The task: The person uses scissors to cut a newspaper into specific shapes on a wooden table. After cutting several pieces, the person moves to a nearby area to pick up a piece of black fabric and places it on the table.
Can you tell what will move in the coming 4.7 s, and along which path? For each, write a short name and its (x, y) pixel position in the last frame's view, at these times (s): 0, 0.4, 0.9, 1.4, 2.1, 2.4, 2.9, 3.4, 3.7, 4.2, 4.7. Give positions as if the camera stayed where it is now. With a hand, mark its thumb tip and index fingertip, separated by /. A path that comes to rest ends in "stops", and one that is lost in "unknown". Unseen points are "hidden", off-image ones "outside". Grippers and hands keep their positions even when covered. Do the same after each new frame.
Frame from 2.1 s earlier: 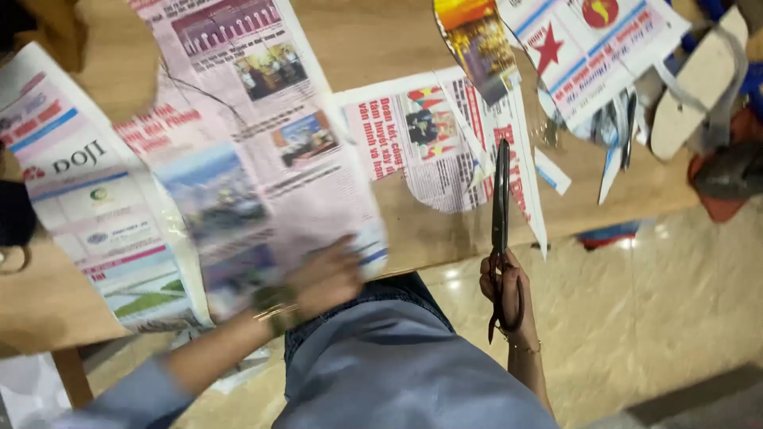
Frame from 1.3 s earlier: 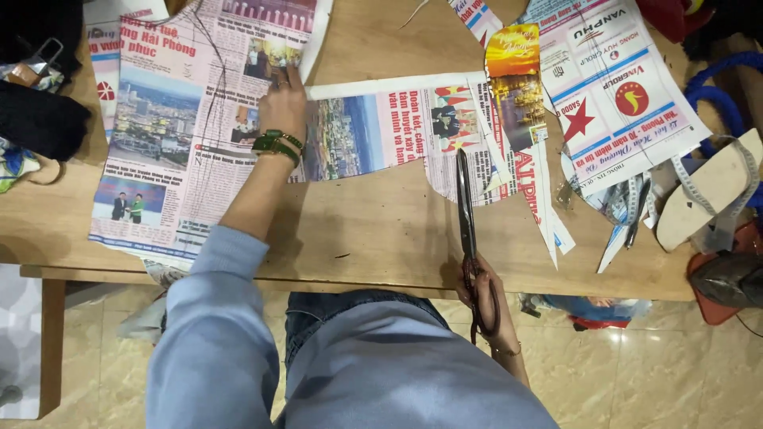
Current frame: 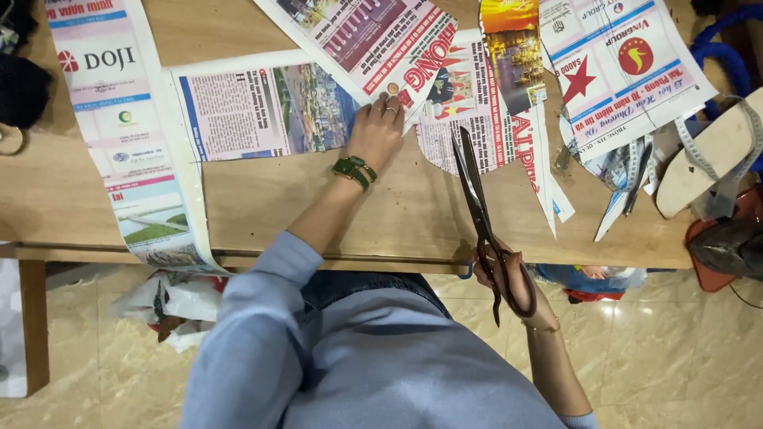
large dark tailor's scissors: (484, 232) (484, 226) (476, 236) (453, 217) (437, 201) (435, 199) (438, 196) (434, 184) (433, 180) (426, 169) (422, 160)
newspaper sheet with drawn pattern lines: (334, 14) (329, 31) (300, 58) (308, 63) (311, 69) (310, 70) (309, 69) (309, 68) (309, 68) (308, 64) (306, 62)
left hand: (397, 120)/(402, 106) (383, 140)/(384, 129) (318, 202)/(315, 201) (354, 183)/(357, 165) (354, 186)/(362, 169) stops
right hand: (521, 252)/(475, 233) (533, 233)/(470, 250) (505, 235)/(468, 254) (479, 218)/(449, 245) (459, 209)/(423, 205) (456, 206)/(423, 202) (454, 208)/(425, 193) (455, 196)/(429, 180) (454, 195)/(431, 177) (451, 184)/(428, 166) (446, 169)/(422, 156)

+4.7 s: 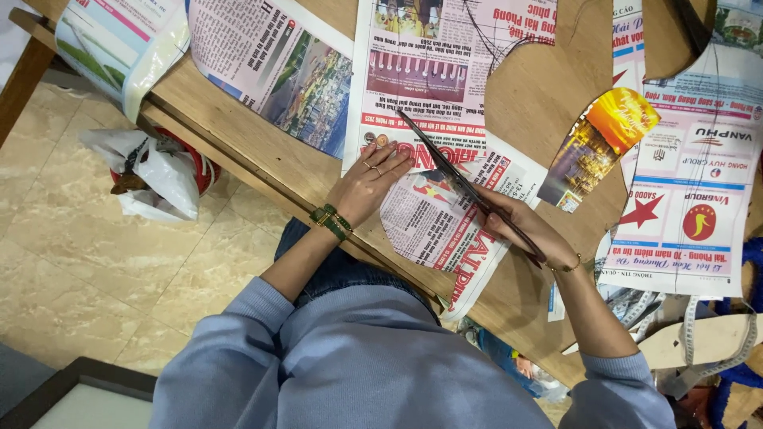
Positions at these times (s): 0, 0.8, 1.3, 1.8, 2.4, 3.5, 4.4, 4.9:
large dark tailor's scissors: (471, 191) (473, 179) (476, 178) (462, 216) (430, 234) (431, 226) (417, 252) (418, 230)
newspaper sheet with drawn pattern lines: (429, 30) (431, 22) (432, 21) (443, 26) (445, 58) (444, 54) (430, 70) (427, 62)
left hand: (398, 173)/(416, 161) (398, 172)/(416, 159) (399, 170)/(417, 158) (385, 170)/(382, 170) (384, 198)/(387, 194) (384, 203)/(388, 195) (384, 192)/(380, 166) (384, 198)/(392, 177)
right hand: (489, 213)/(471, 186) (491, 199)/(469, 172) (494, 199)/(473, 172) (491, 249)/(448, 236) (437, 261)/(421, 229) (434, 251)/(429, 221) (418, 284)/(408, 251) (424, 263)/(406, 266)

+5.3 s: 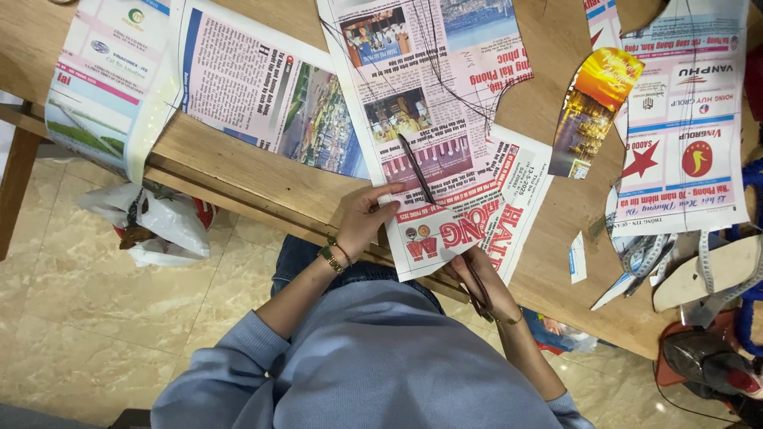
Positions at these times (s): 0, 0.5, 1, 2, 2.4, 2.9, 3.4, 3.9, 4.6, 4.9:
large dark tailor's scissors: (441, 226) (437, 216) (436, 204) (424, 184) (423, 181) (418, 169) (414, 157) (411, 152) (403, 140) (397, 131)
newspaper sheet with drawn pattern lines: (417, 66) (419, 64) (418, 64) (419, 63) (418, 62) (418, 60) (417, 55) (417, 51) stops
right hand: (454, 251)/(443, 262) (448, 234)/(441, 250) (450, 233)/(440, 244) (437, 204)/(419, 178) (438, 200)/(421, 176) (430, 195)/(418, 170) (429, 179)/(415, 160) (425, 177)/(410, 158) (416, 157)/(401, 142) (415, 149)/(397, 132)

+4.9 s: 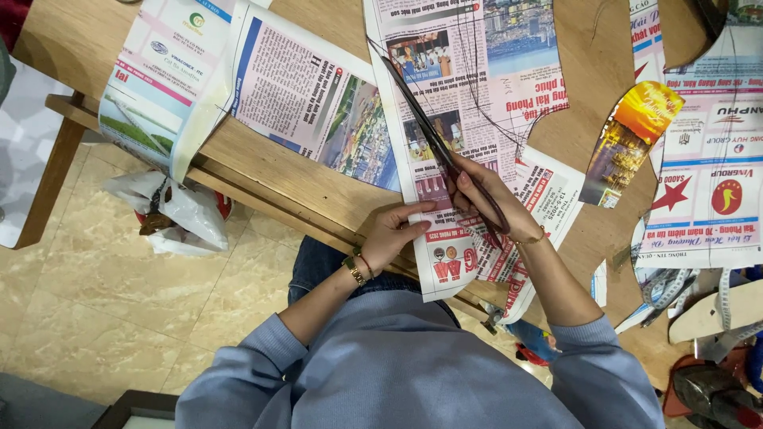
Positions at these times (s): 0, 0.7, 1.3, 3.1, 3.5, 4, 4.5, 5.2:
large dark tailor's scissors: (440, 151) (434, 137) (434, 129) (483, 294) (492, 288) (495, 283) (483, 297) (574, 203)
newspaper sheet with drawn pattern lines: (463, 69) (464, 65) (464, 61) (459, 63) (469, 48) (381, 34) (368, 94) (492, 81)
tapered newspaper offcut with red lettering: hidden hidden (430, 214) outside stops
left hand: (430, 223)/(432, 201) (430, 225)/(431, 202) (429, 225)/(431, 203) outside outside outside (339, 189)/(363, 154) (391, 143)/(389, 131)
right hand: (459, 171)/(439, 152) (450, 156)/(435, 140) (448, 148)/(433, 129) (491, 326)/(459, 304) (495, 313)/(476, 268) (498, 310)/(487, 266) (488, 337)/(479, 290) (600, 216)/(543, 199)

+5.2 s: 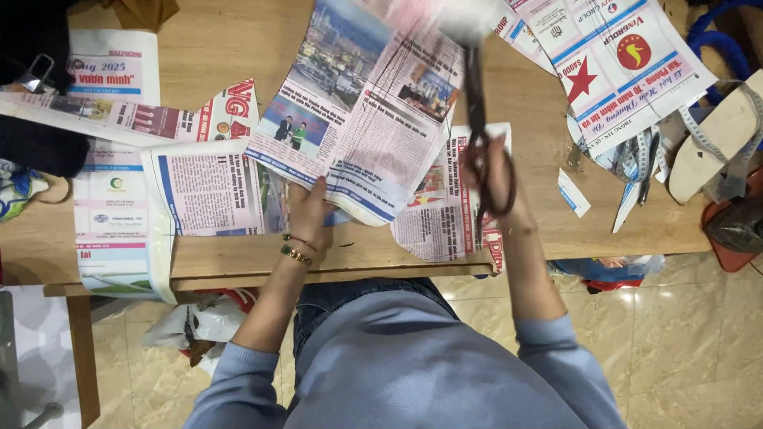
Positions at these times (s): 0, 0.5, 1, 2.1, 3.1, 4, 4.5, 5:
large dark tailor's scissors: (479, 137) (468, 237) (428, 254) (414, 237) (410, 223) (401, 198) (395, 188) (383, 176)
newspaper sheet with drawn pattern lines: (370, 83) (355, 63) (367, 78) (367, 78) (369, 80) (369, 87) (362, 88) (357, 87)
left hand: (322, 177)/(318, 169) (371, 172)/(378, 180) (383, 185)/(386, 192) (384, 192)/(389, 194) (386, 189)/(390, 197) (388, 198)/(392, 211) (384, 202)/(389, 218) (376, 205)/(383, 215)
right hand: (499, 136)/(459, 149) (486, 253)/(451, 243) (437, 269)/(421, 242) (417, 252)/(418, 228) (415, 240)/(410, 220) (407, 217)/(396, 198) (397, 203)/(389, 187) (385, 190)/(377, 174)

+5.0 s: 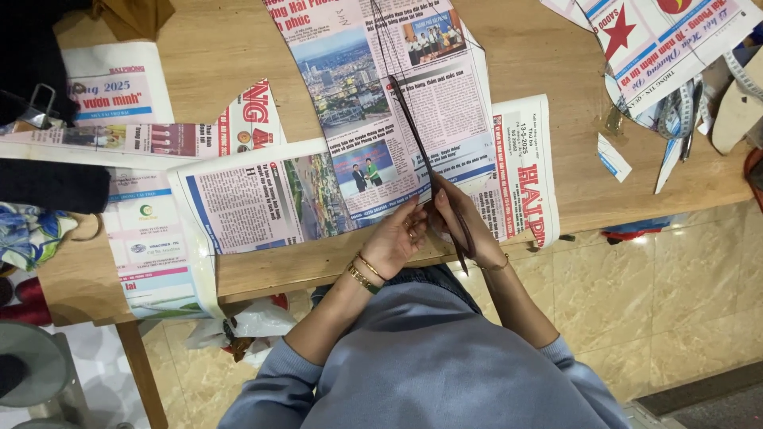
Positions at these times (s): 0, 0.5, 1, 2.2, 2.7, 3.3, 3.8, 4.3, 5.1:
large dark tailor's scissors: (429, 173) (426, 168) (426, 167) (406, 140) (400, 118) (396, 99) (393, 82) (392, 80) (398, 82)
newspaper sheet with drawn pattern lines: (383, 74) (383, 70) (389, 58) (383, 45) (382, 38) stops
left hand: (416, 199)/(423, 208) (393, 195)/(396, 174) (377, 134)/(412, 85) (366, 122)/(374, 89) (365, 121)/(374, 90) (365, 122)/(375, 91) (363, 122)/(373, 92) (362, 117)/(371, 87) (359, 119)/(369, 87)
right hand: (436, 190)/(420, 170) (431, 187)/(416, 168) (424, 184)/(417, 162) (410, 152)/(403, 139) (403, 132)/(397, 125) (400, 113)/(391, 106) (395, 94)/(390, 93) (396, 85)/(385, 89) (403, 89)/(392, 90)

